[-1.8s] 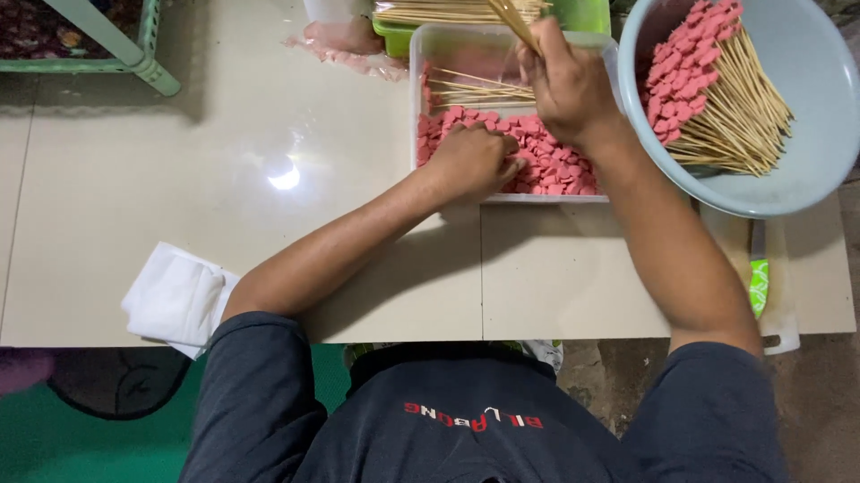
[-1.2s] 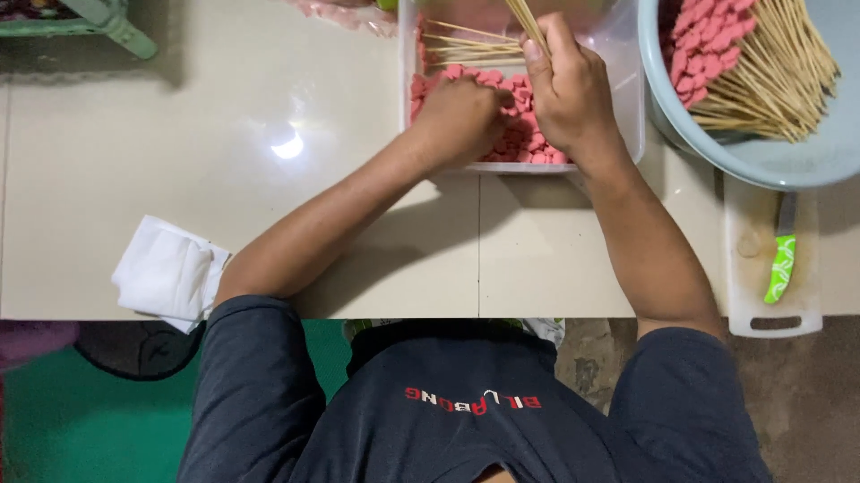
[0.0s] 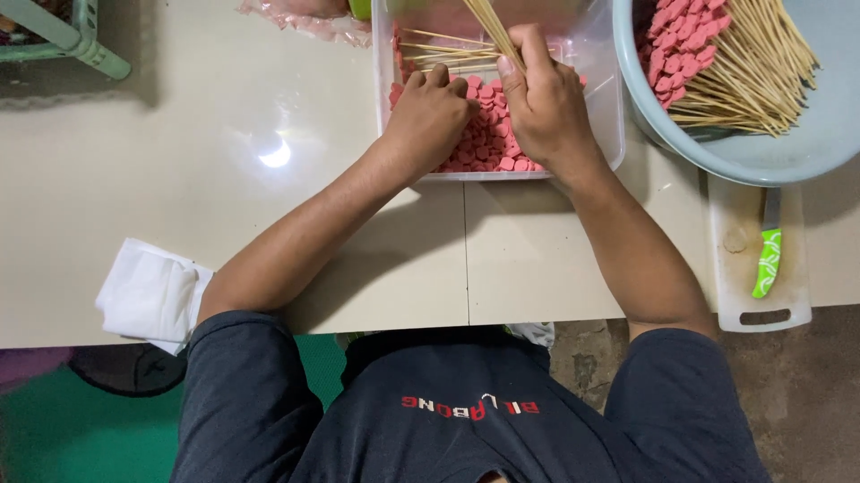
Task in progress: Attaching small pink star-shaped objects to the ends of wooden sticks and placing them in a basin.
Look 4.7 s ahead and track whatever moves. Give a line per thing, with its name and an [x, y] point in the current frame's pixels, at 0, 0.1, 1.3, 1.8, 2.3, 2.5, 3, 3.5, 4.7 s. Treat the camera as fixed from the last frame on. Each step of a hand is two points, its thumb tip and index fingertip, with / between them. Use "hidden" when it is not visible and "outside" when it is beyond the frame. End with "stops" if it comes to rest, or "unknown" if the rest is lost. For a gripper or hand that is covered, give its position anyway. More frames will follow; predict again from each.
bunch of wooden sticks: [497, 32] [499, 32] [506, 34] [511, 42] [509, 43] [508, 44] [510, 44] [511, 43] [521, 39]
left hand: [458, 108]/[464, 114] [458, 109]/[462, 115] [475, 24]/[483, 21] [444, 3]/[441, 17] [434, 5]/[425, 32] [437, 1]/[423, 32] outside/[416, 35] [436, 1]/[426, 28] [449, 43]/[454, 29]
right hand: [504, 57]/[505, 55] [504, 57]/[507, 48] [509, 57]/[516, 48] [513, 63]/[519, 56] [508, 64]/[519, 61] [507, 64]/[519, 62] [508, 63]/[518, 62] [511, 62]/[519, 60] [516, 56]/[527, 50]

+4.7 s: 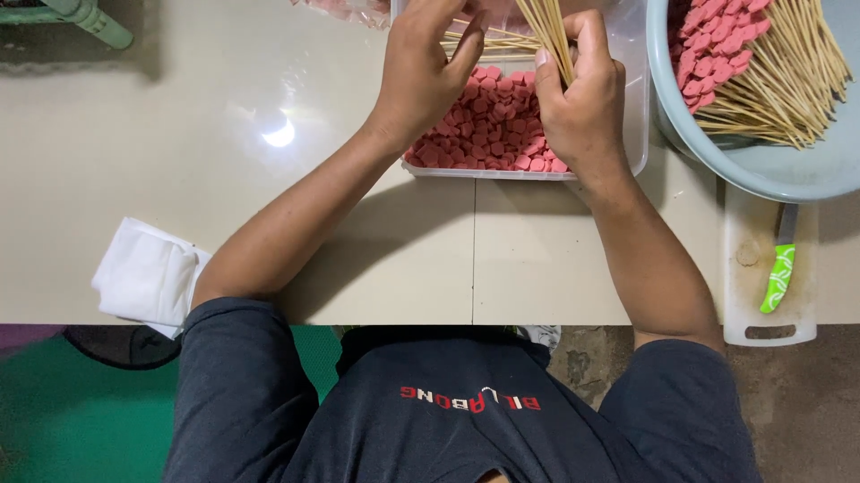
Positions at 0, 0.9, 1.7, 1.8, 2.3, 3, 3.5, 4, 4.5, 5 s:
bunch of wooden sticks: [551, 32] [564, 34] [561, 23] [543, 22] outside [472, 16] outside [528, 2] [526, 22] [546, 16]
small pink star-shaped piece: hidden hidden hidden [474, 2] [431, 10] hidden hidden hidden hidden hidden
left hand: [473, 32]/[481, 17] [479, 30]/outside [538, 145]/[514, 137] [535, 145]/[506, 140] [526, 190]/[520, 172] [519, 184]/[529, 166] [530, 190]/[523, 175] [546, 171]/[512, 171] [515, 129]/[509, 141] [484, 105]/[493, 117]
right hand: [544, 51]/[556, 44] [552, 41]/[559, 44] [549, 34]/[543, 50] [536, 43]/[532, 57] [527, 22]/[518, 15] [480, 27]/[472, 15] outside [528, 31]/[519, 27] [537, 51]/[528, 49] [550, 39]/[543, 34]

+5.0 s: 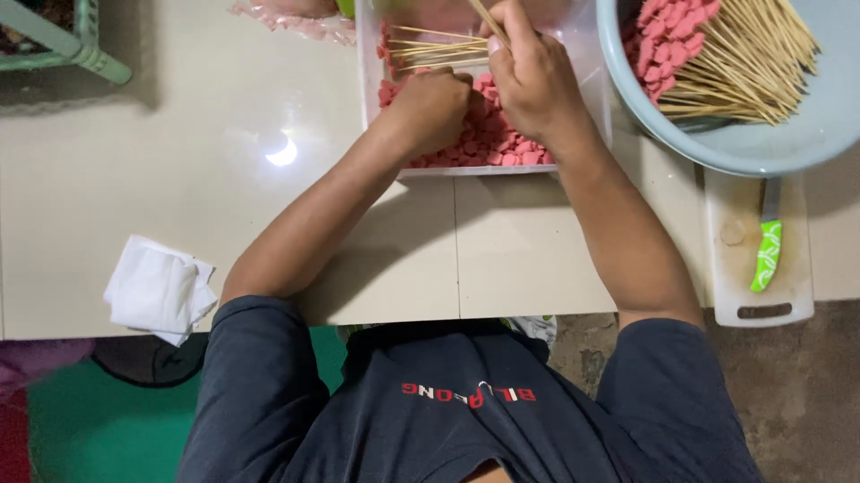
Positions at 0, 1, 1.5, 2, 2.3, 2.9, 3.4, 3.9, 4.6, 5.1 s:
bunch of wooden sticks: [489, 19] [484, 3] outside [504, 3] [494, 5] [495, 16] [496, 17] [497, 16] [502, 15] [509, 11]
left hand: [455, 108]/[465, 118] [457, 121]/[466, 128] [471, 99]/[468, 107] outside/[439, 7] outside outside outside outside outside [446, 9]/outside
right hand: [495, 39]/[488, 36] [491, 32]/[490, 23] [499, 21]/[496, 23] [501, 20]/[506, 7] [495, 26]/[503, 22] [497, 37]/[504, 26] [497, 37]/[503, 24] [497, 33]/[506, 22] [500, 32]/[507, 20] [505, 26]/[514, 15]

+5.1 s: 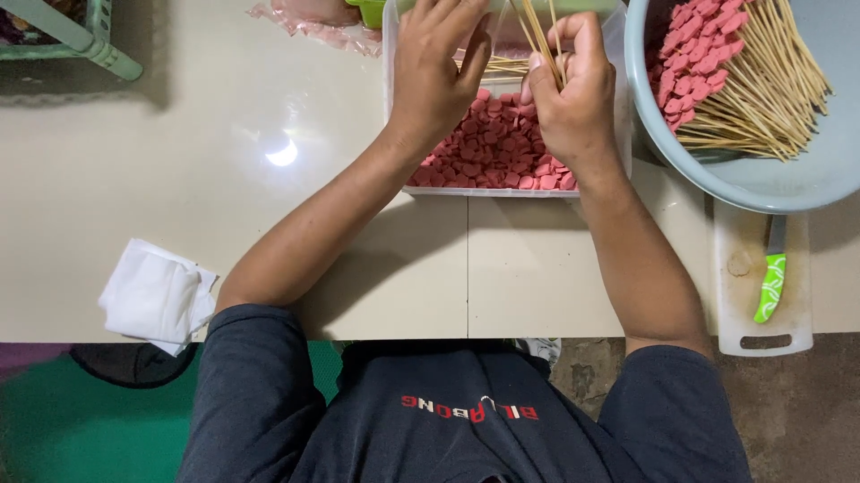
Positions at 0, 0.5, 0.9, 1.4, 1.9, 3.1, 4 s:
bunch of wooden sticks: [542, 40] [542, 40] [541, 39] [537, 34] [462, 25] outside [541, 69]
small pink star-shaped piece: hidden hidden hidden outside [412, 42] hidden hidden
left hand: [478, 34]/[488, 24] [475, 30]/outside [480, 35]/outside [534, 153]/[522, 86] [522, 155]/[498, 157] [508, 163]/[504, 157] [482, 115]/[496, 106]
right hand: [536, 54]/[547, 45] [536, 52]/[547, 45] [536, 54]/[547, 44] [532, 52]/[536, 50] [498, 45]/[483, 49] [491, 19]/[478, 13] [542, 93]/[526, 93]

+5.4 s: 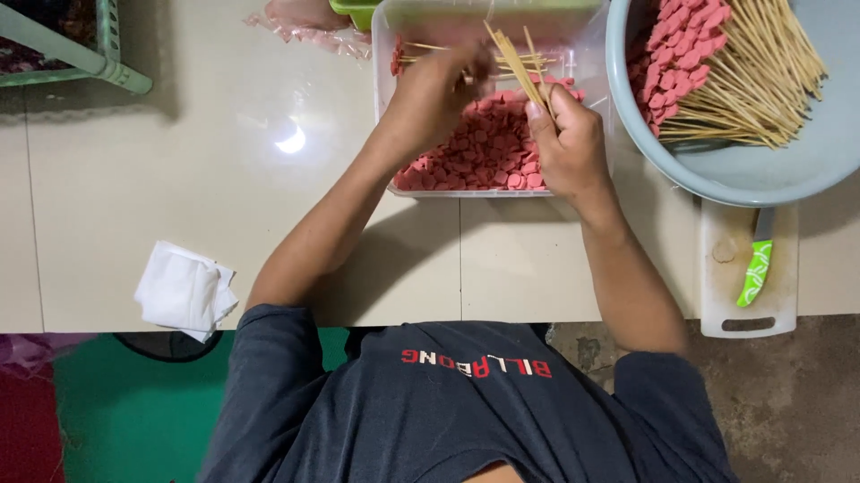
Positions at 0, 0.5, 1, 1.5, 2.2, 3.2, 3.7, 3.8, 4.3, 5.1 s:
bunch of wooden sticks: [521, 74] [526, 79] [522, 82] [521, 82] [524, 81] [532, 81] [531, 79] [531, 73] [512, 74] [450, 34]
small pink star-shaped piece: hidden [470, 33] [468, 26] [472, 29] [475, 28] [489, 26] [491, 31] [494, 29] [454, 50] hidden
left hand: [486, 86]/[484, 81] [469, 36]/[474, 20] [467, 33]/[468, 18] [472, 38]/[473, 22] [476, 38]/[477, 20] [476, 44]/[490, 25] [473, 49]/[486, 16] [459, 52]/[465, 16] [488, 165]/[492, 150] [489, 163]/[501, 152]
right hand: [532, 105]/[519, 104] [533, 107]/[538, 102] [527, 111]/[531, 102] [527, 113]/[530, 104] [531, 110]/[535, 102] [533, 106]/[536, 100] [535, 104]/[535, 102] [537, 105]/[537, 104] [521, 102]/[511, 103] [473, 53]/[462, 47]

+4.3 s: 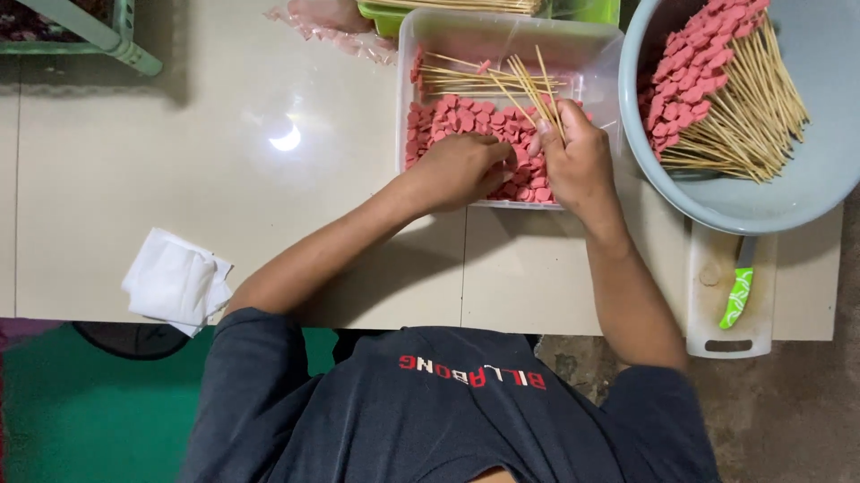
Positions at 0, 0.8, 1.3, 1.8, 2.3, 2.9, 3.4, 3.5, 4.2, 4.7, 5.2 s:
bunch of wooden sticks: [536, 94] [474, 51] [494, 72] [498, 67] [534, 50] [527, 101] [522, 94] [522, 94] [546, 94] [549, 100] [544, 101]
left hand: [502, 179]/[506, 164] [504, 176]/[514, 167] [503, 178]/[510, 165] [504, 179]/[511, 166] [497, 176]/[516, 172] [476, 154]/[500, 157] [473, 151]/[490, 152] [479, 156]/[492, 151] [499, 143]/[513, 126] [507, 64]/[511, 50] [510, 64]/[512, 52]
right hand: [543, 121]/[532, 121] [494, 71]/[484, 64] [493, 75]/[485, 68] [495, 69]/[491, 64] [542, 77]/[528, 74] [534, 129]/[530, 133] [534, 127]/[532, 127] [533, 128]/[532, 123] [552, 120]/[549, 112] [551, 121]/[560, 119] [547, 124]/[558, 121]

